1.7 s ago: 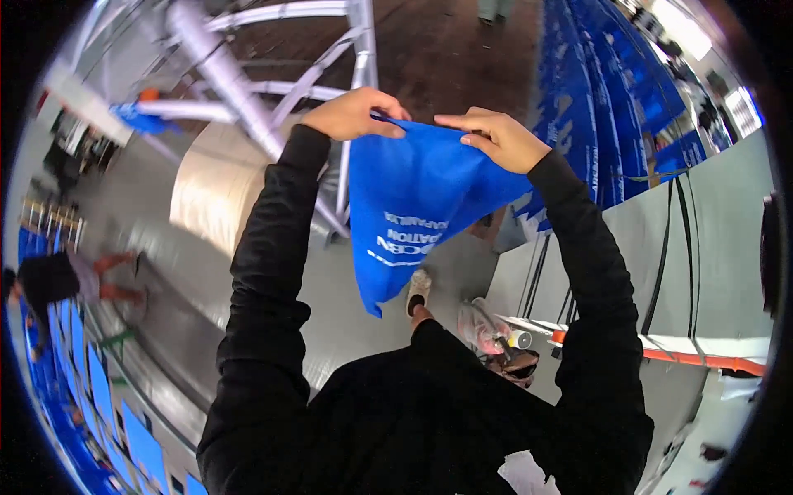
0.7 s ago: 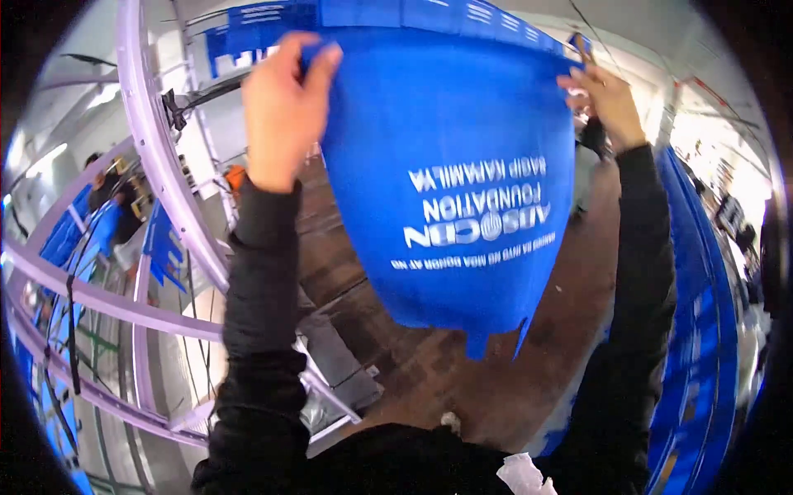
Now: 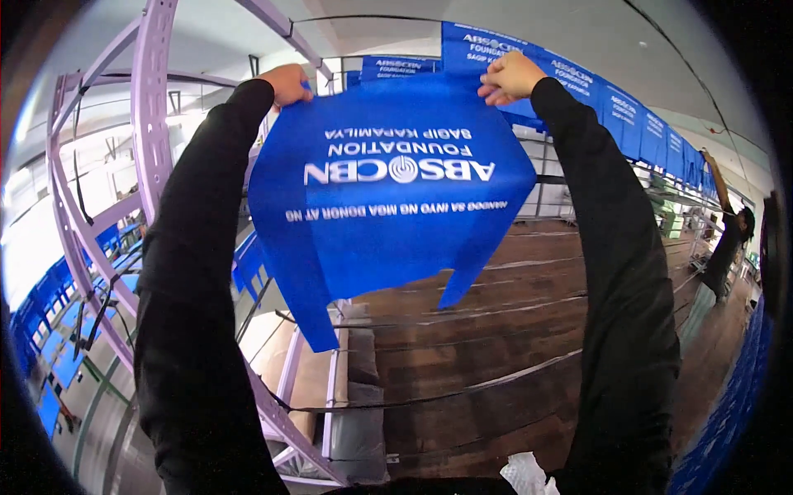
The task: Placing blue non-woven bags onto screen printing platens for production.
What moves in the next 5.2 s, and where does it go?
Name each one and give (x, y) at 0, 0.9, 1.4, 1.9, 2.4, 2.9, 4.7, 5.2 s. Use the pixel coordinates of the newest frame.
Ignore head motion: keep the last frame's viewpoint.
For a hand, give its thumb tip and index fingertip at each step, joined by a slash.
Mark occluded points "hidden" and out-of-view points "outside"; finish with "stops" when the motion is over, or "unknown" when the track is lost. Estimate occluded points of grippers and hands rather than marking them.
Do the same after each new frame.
blue printed non-woven bag: (394, 186) (416, 238) hidden hidden hidden hidden hidden hidden
left hand: (312, 96)/(304, 93) (276, 481)/(271, 473) outside unknown
right hand: (482, 69)/(484, 75) (400, 476)/(394, 464) outside (109, 460)/(111, 460) unknown

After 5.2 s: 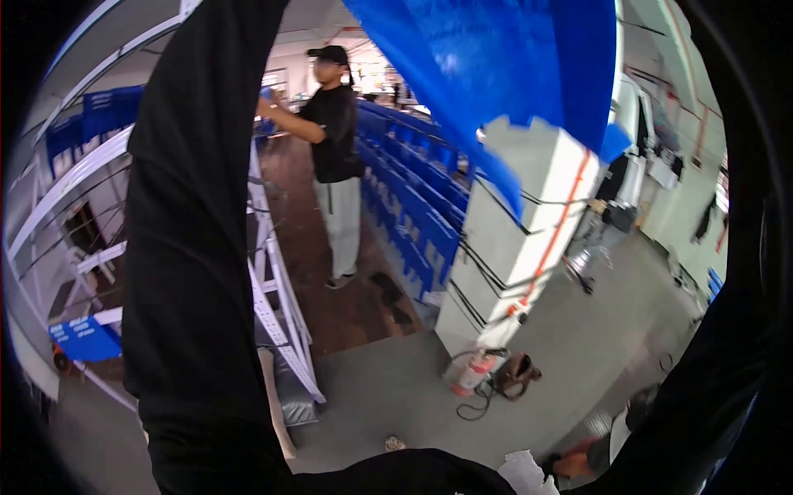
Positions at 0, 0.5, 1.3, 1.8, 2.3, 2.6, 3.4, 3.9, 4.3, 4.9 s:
blue printed non-woven bag: (496, 62) (369, 188) (317, 215) (335, 184) (329, 173) (326, 179) (258, 160) (252, 180) (252, 180) hidden
left hand: outside (325, 71)/(330, 77) (348, 147)/(348, 150) (321, 168)/(316, 168) (304, 146)/(300, 145) (300, 162)/(296, 158) (206, 116)/(203, 121) (249, 136)/(241, 140) (388, 338)/(395, 345) (444, 396)/(446, 399)

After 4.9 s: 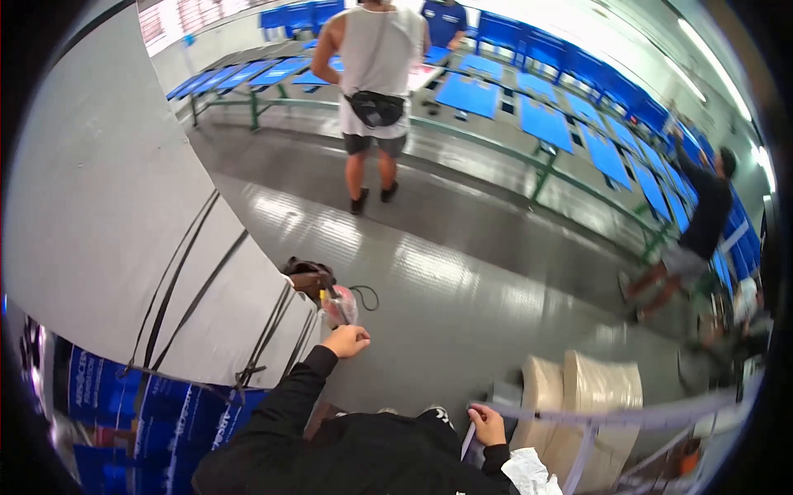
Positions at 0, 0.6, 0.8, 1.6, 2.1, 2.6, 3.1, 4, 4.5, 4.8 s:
blue printed non-woven bag: (273, 19) (273, 19) (273, 19) (273, 19) (273, 19) (273, 19) (264, 11) outside (242, 27) (236, 46)
left hand: (367, 343)/(365, 339) (333, 273)/(328, 275) (313, 229)/(312, 232) (216, 215)/(215, 219) (199, 89)/(200, 91) (255, 29)/(258, 30) (253, 13)/(255, 14) outside (223, 39)/(225, 42) (208, 61)/(203, 67)
right hand: (470, 412)/(473, 406) (381, 221)/(381, 221) (325, 189)/(324, 189) (236, 107)/(238, 109) (254, 57)/(254, 58) (281, 20)/(287, 22) (277, 9)/(277, 11) outside outside (258, 18)/(261, 17)

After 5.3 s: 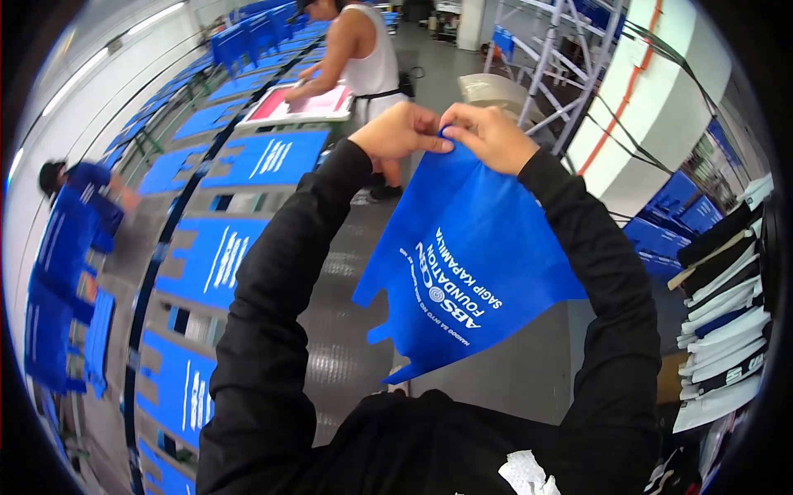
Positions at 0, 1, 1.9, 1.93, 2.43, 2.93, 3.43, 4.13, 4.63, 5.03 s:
blue printed non-woven bag: (465, 254) (494, 125) (579, 116) (581, 117) (625, 104) (610, 59) (596, 61) (613, 69) hidden hidden
left hand: (445, 147)/(439, 136) (474, 81)/(469, 82) (570, 89)/(569, 89) (575, 90)/(574, 90) (619, 78)/(618, 78) (613, 29)/(610, 27) (595, 36)/(593, 33) (573, 164)/(570, 168) (540, 154)/(537, 158) (529, 203)/(530, 210)
right hand: (451, 131)/(451, 126) (544, 119)/(544, 119) (608, 126)/(609, 125) (611, 128)/(613, 126) (651, 117)/(652, 120) (642, 52)/(642, 54) (619, 55)/(618, 56) (593, 138)/(588, 139) (530, 131)/(525, 134) (476, 147)/(468, 151)

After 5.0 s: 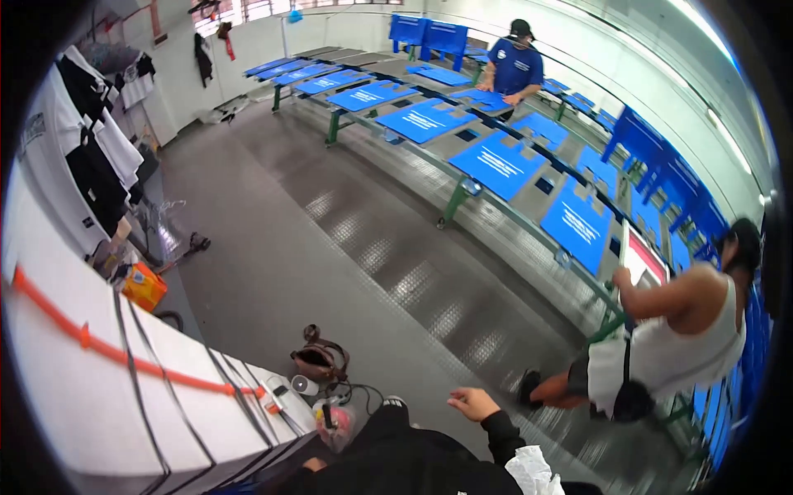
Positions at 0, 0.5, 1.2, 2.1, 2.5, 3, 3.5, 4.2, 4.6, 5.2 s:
blue printed non-woven bag: (408, 30) (408, 30) (408, 30) (403, 23) outside (375, 13) (401, 94) (485, 313) outside outside
left hand: (339, 470)/(333, 467) (296, 306)/(294, 312) (367, 101)/(369, 103) (392, 11)/(393, 12) outside outside (442, 92)/(445, 107) (440, 365)/(449, 384) outside unknown
right hand: (450, 402)/(455, 394) (400, 213)/(400, 212) (396, 95)/(397, 96) (427, 18)/(427, 20) outside (358, 22)/(352, 29) (389, 79)/(387, 79) (446, 292)/(447, 314) outside unknown

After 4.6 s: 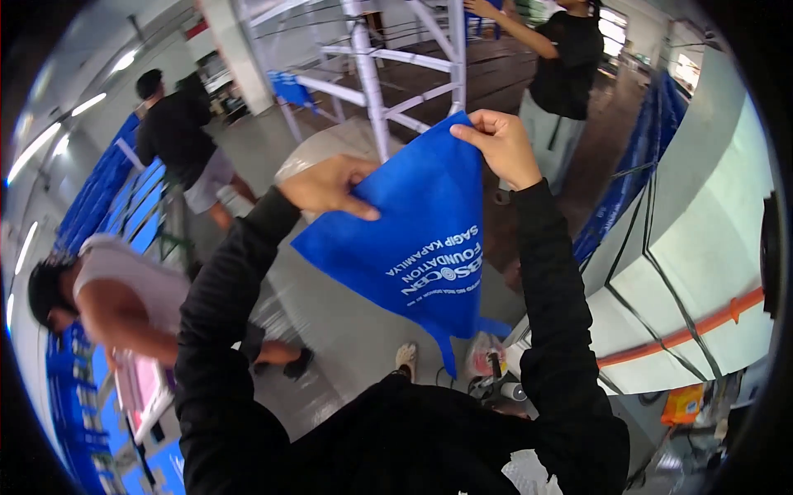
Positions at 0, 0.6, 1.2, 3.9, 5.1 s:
blue printed non-woven bag: (415, 229) (489, 158) (479, 190) hidden hidden
left hand: (384, 214)/(396, 187) (419, 86)/(413, 85) (409, 122)/(407, 127) outside unknown
right hand: (458, 131)/(460, 133) (563, 106)/(564, 110) (532, 117)/(535, 120) outside unknown

